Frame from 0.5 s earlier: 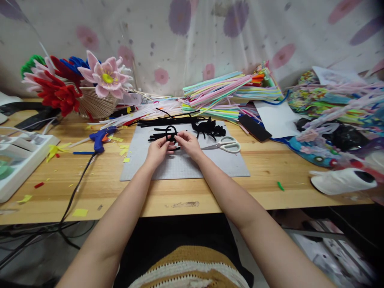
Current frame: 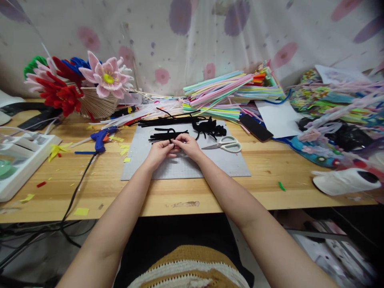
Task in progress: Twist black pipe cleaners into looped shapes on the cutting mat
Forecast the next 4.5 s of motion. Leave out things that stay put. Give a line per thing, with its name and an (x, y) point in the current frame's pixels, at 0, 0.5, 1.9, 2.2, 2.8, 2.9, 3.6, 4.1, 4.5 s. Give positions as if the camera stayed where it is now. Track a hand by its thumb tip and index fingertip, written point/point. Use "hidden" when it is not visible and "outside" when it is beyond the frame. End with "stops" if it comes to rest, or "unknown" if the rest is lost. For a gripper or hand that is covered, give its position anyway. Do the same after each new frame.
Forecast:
black pipe cleaner: (171, 135) (171, 136) (183, 143) (180, 143) (175, 149) (175, 149) (175, 149) hidden hidden
black pipe cleaner: hidden hidden hidden hidden (170, 142) (172, 142) (174, 133) (177, 139) (177, 141)
left hand: (177, 145)/(178, 143) (179, 148)/(179, 142) (186, 154)/(173, 132) (180, 153)/(171, 134) (160, 144)/(161, 144) (159, 143)/(161, 144) (168, 138)/(168, 136) (178, 144)/(180, 143) (180, 147)/(181, 146)
right hand: (173, 141)/(177, 144) (175, 138)/(176, 141) (180, 132)/(187, 136) (180, 134)/(184, 137) (182, 142)/(181, 141) (184, 138)/(182, 137) (181, 133)/(180, 134) (177, 135)/(180, 137) (177, 136)/(180, 137)

